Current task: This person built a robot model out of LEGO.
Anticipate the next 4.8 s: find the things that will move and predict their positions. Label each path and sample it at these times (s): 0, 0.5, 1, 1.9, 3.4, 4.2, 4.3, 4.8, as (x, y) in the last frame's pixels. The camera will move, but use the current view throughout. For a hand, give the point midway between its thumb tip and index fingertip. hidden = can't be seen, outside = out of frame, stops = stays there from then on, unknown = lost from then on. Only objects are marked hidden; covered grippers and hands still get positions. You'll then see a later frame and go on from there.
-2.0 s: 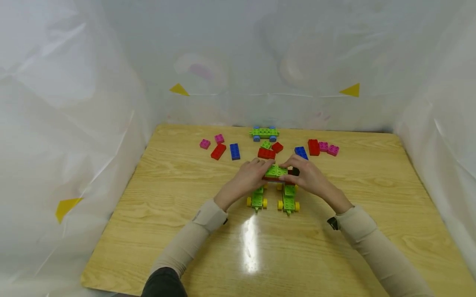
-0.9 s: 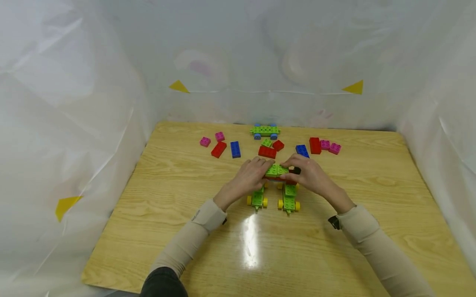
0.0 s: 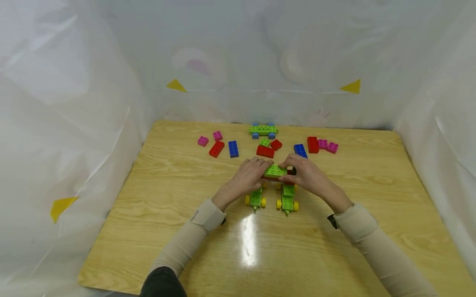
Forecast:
blue rectangular brick: (300, 150) (300, 150) (300, 150) (300, 150) (299, 152) (280, 163) (279, 166) (277, 169)
right hand: (282, 175) (282, 174) (282, 173) (301, 148) (302, 150) (283, 165) (282, 168) (278, 171)

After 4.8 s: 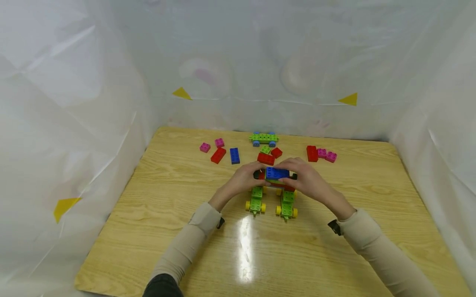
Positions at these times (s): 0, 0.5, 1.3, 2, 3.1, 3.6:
left hand: (272, 177) (271, 177) (273, 177) (272, 176) (238, 154) (238, 152)

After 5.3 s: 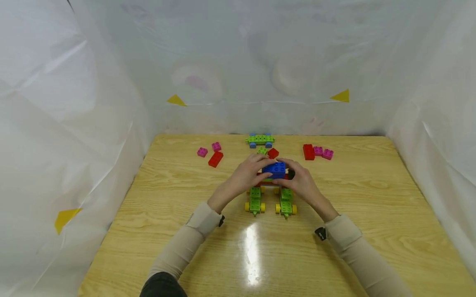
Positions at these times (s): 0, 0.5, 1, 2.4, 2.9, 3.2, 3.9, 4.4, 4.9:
left hand: (277, 169) (277, 170) (276, 170) (268, 169) (268, 169) (269, 169) (270, 173) stops

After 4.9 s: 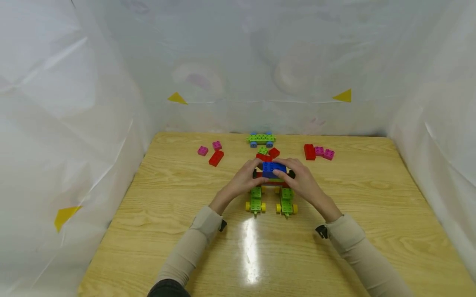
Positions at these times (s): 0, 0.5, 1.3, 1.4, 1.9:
right hand: (276, 167) (276, 167) (288, 151) (293, 144) (311, 139)

